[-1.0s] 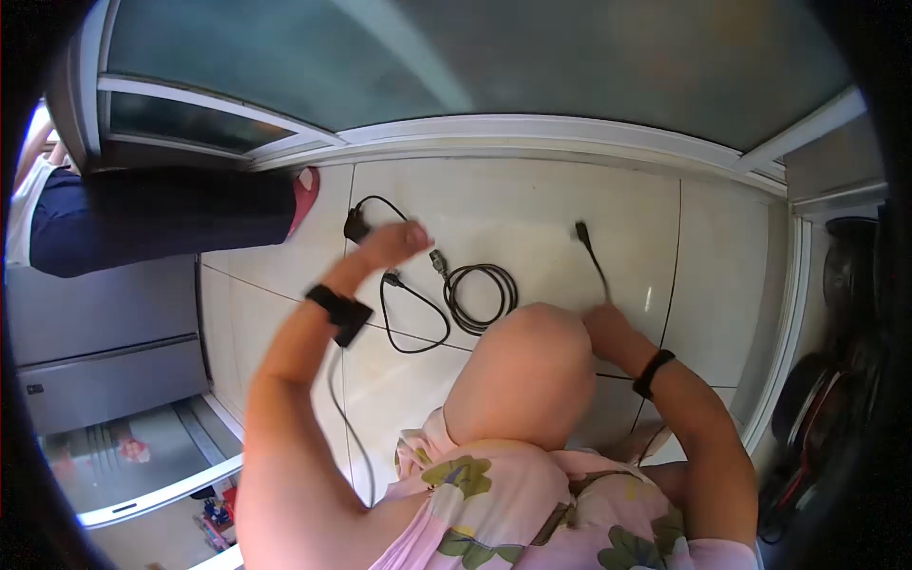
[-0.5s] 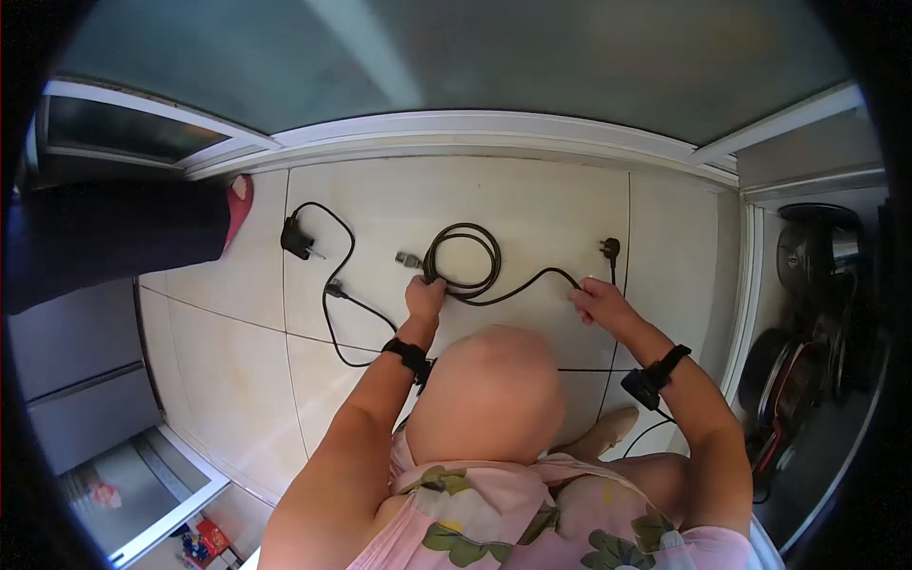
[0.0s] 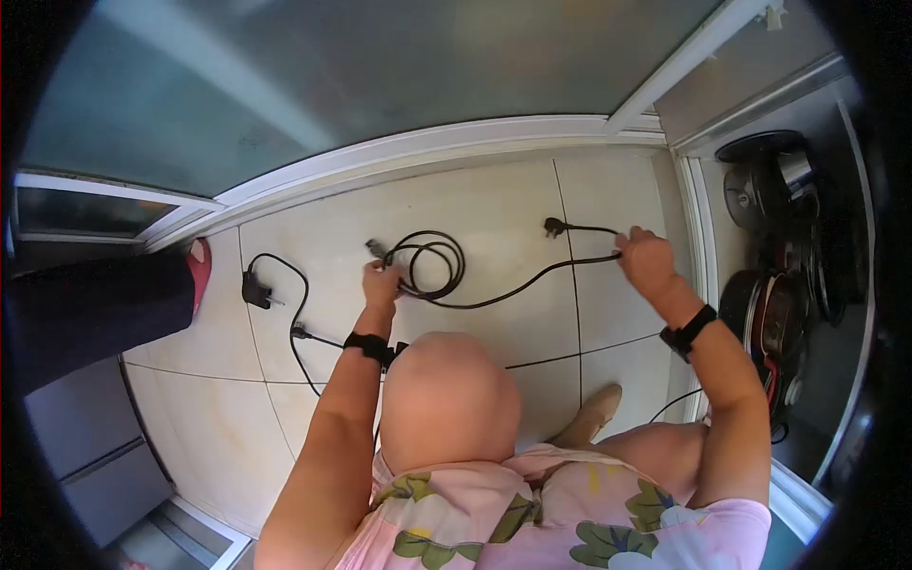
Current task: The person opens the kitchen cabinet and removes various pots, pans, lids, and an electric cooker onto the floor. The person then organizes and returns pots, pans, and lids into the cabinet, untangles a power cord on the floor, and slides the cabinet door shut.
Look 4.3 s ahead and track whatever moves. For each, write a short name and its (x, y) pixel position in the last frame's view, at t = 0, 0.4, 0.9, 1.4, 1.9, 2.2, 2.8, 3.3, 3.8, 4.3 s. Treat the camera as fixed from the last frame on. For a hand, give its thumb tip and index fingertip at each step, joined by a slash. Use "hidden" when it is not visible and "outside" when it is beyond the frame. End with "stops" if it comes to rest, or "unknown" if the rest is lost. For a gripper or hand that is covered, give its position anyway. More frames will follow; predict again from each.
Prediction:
coiled black power cord: (430, 266) (476, 269) (607, 234) (832, 333) (814, 404) hidden hidden hidden hidden hidden
black power cord with thermostat probe: (296, 316) (296, 316) (296, 316) (296, 316) (296, 316) (296, 316) (296, 316) (351, 274) (724, 204) (784, 263)
left hand: (399, 262)/(387, 262) (433, 260)/(421, 253) (608, 250)/(607, 228) (717, 309)/(766, 294) (671, 310)/(712, 292) (646, 295)/(684, 285) (286, 309)/(277, 314) (372, 302)/(369, 304) (527, 348)/(518, 309) (608, 444)/(623, 406)
right hand: (617, 253)/(619, 245) (623, 262)/(623, 255) (653, 263)/(635, 264) (847, 342)/(839, 335) (807, 412)/(809, 412) (776, 412)/(789, 408) (825, 352)/(835, 359) (724, 382)/(729, 366) (712, 412)/(719, 391) (731, 468)/(730, 442)

